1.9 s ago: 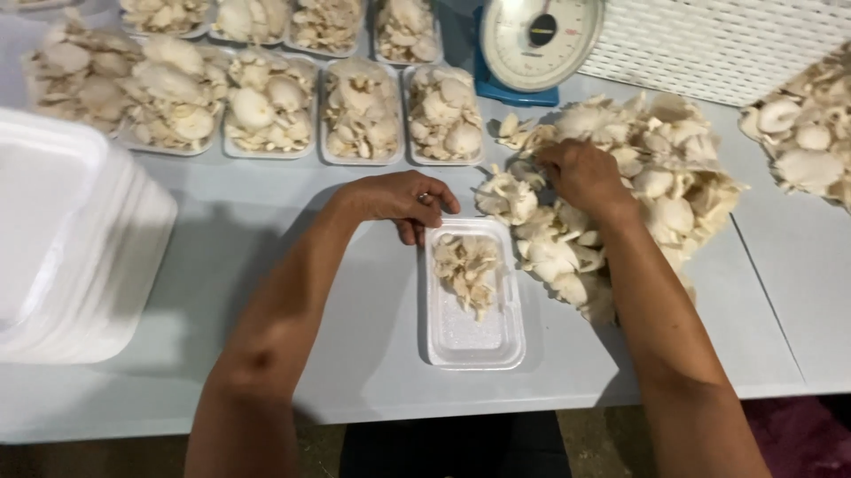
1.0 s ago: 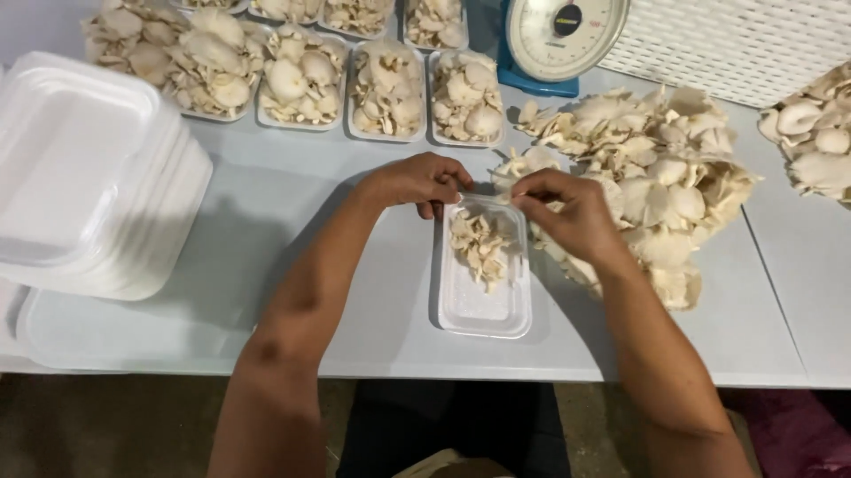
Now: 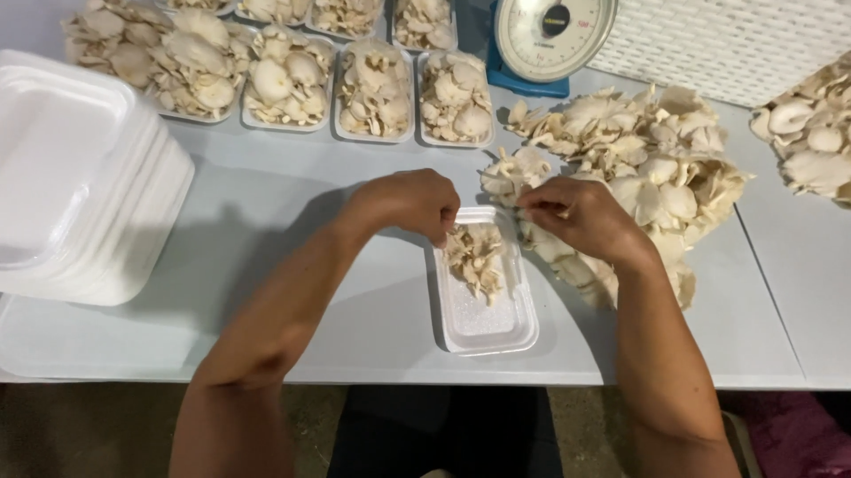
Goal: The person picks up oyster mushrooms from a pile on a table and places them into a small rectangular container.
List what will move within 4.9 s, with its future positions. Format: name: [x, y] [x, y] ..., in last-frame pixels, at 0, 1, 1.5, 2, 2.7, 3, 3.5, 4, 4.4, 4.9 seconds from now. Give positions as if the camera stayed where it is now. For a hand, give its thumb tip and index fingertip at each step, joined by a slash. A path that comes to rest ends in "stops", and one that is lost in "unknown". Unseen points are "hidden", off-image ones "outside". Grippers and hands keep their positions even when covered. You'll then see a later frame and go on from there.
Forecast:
small round-capped oyster mushroom: hidden hidden hidden [595, 219] [473, 226] [452, 227] [451, 231] [448, 234] stops
left hand: [444, 242]/[441, 235] [451, 207]/[455, 211] [458, 221]/[458, 220] [450, 210]/[458, 212] [445, 218]/[456, 212] [446, 213]/[458, 211] [451, 205]/[458, 209] [443, 210]/[457, 210] stops
right hand: [529, 216]/[516, 204] [485, 233]/[479, 223] [537, 208]/[523, 194] [604, 215]/[602, 207] [488, 226]/[483, 215] [463, 228]/[457, 212] [462, 221]/[451, 212] [443, 246]/[439, 219] stops

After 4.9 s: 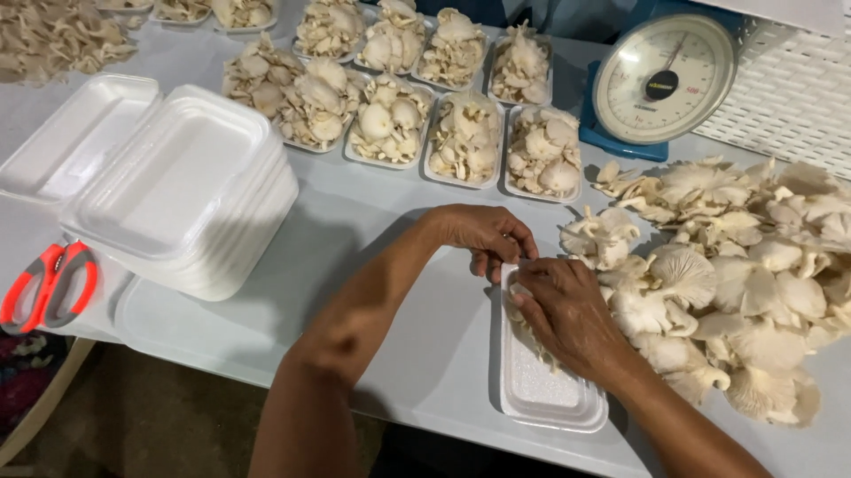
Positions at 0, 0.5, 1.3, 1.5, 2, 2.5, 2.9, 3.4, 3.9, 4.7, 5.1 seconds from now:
small pale oyster mushroom: hidden hidden [633, 227] [635, 211] [656, 226] [616, 240] [597, 233] [568, 286] [565, 291] [551, 290] [559, 291]
right hand: [514, 298]/[511, 278] [654, 236]/[644, 224] [637, 235]/[636, 229] [651, 228]/[650, 221] [675, 242]/[673, 228] [609, 253]/[623, 250] [608, 252]/[613, 240] [590, 302]/[571, 292] [589, 303]/[570, 291] [565, 292]/[548, 280] [686, 250]/[674, 233]

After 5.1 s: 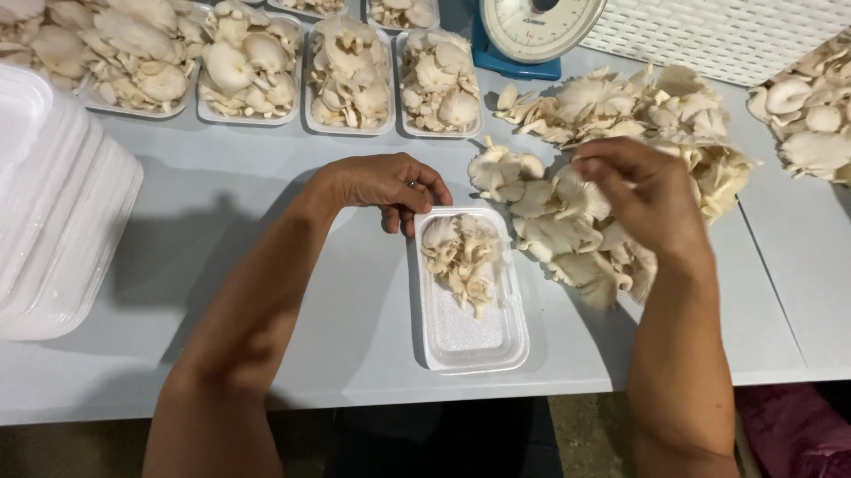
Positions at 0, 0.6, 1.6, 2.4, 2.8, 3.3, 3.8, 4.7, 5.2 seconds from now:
small white oyster mushroom: hidden hidden [518, 257] [487, 262] stops
flat beige oyster mushroom: hidden hidden hidden hidden hidden [621, 120] [594, 146] [440, 248] [440, 248]
right hand: [586, 169]/[573, 153] [592, 176]/[577, 168] [540, 265]/[527, 245] [498, 282]/[482, 284] [510, 279]/[488, 280] [618, 120]/[612, 110] [597, 152]/[598, 132] [501, 230]/[502, 228] [638, 130]/[630, 119]

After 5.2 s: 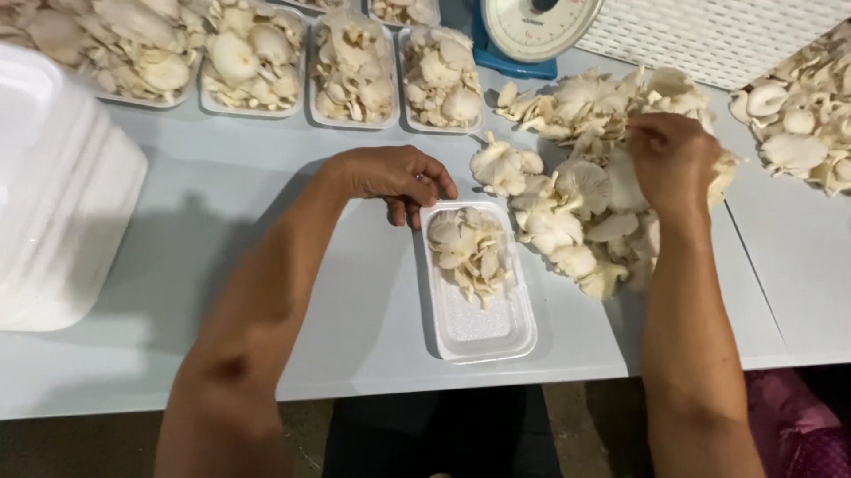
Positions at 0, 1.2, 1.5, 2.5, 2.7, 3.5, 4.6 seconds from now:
ruffled oyster mushroom: [585, 109] [580, 110] [556, 134] [534, 137] [534, 137] hidden hidden
smooth oval oyster mushroom: hidden hidden hidden [570, 142] [560, 154] [483, 243] [482, 249]
right hand: [637, 126]/[630, 116] [596, 110]/[591, 96] [581, 124]/[577, 109] [567, 147]/[566, 143] [563, 156]/[560, 150] [514, 251]/[506, 249] [558, 185]/[545, 172]

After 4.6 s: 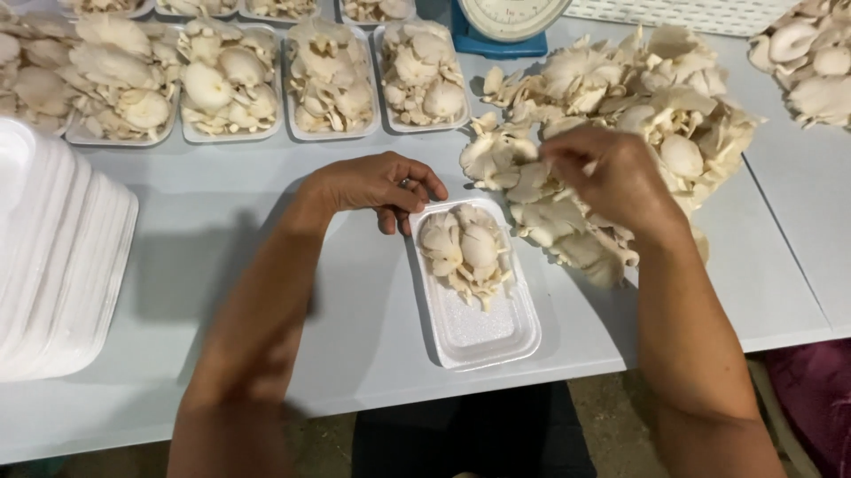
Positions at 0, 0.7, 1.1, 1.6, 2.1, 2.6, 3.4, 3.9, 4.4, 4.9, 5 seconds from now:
tiny mushroom stem piece: hidden [484, 116] [497, 172] [477, 213] [464, 214] [463, 219] [463, 219] hidden hidden hidden hidden
large fan-shaped oyster mushroom: hidden hidden hidden hidden hidden [562, 129] [545, 117] [488, 214] [543, 154] [534, 147] [535, 148]
right hand: [551, 170]/[535, 158] [498, 122]/[491, 120] [505, 186]/[491, 175] [500, 218]/[488, 214] [497, 233]/[463, 226] [528, 189]/[499, 175] [544, 126]/[544, 99] [521, 210]/[492, 190] [560, 134]/[570, 136] [520, 156]/[527, 126] [520, 158]/[530, 126]

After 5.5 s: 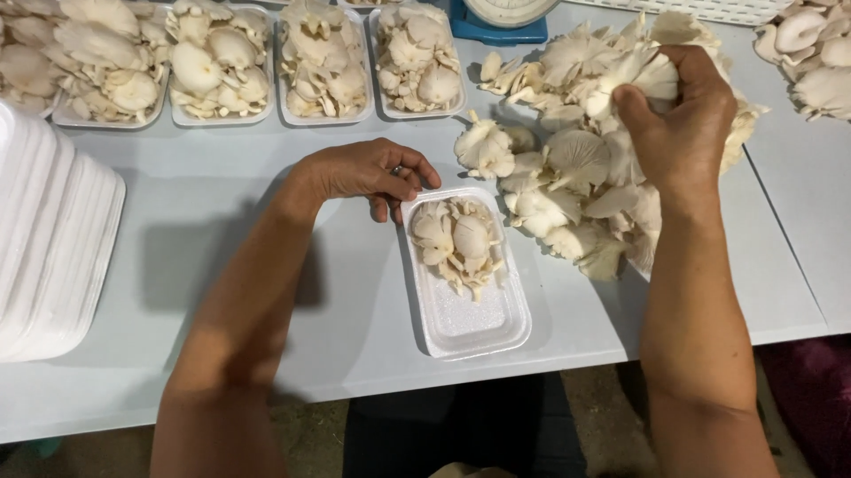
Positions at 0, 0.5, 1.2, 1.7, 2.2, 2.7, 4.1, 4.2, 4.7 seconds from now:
large fan-shaped oyster mushroom: [636, 82] [549, 103] [536, 98] stops
right hand: [616, 91]/[635, 69] [564, 110]/[569, 79] [586, 104]/[576, 92] [578, 160]/[561, 160] [569, 119]/[575, 98] [572, 150]/[563, 152] [586, 109]/[577, 92] [578, 119]/[570, 136] [561, 129]/[566, 129]

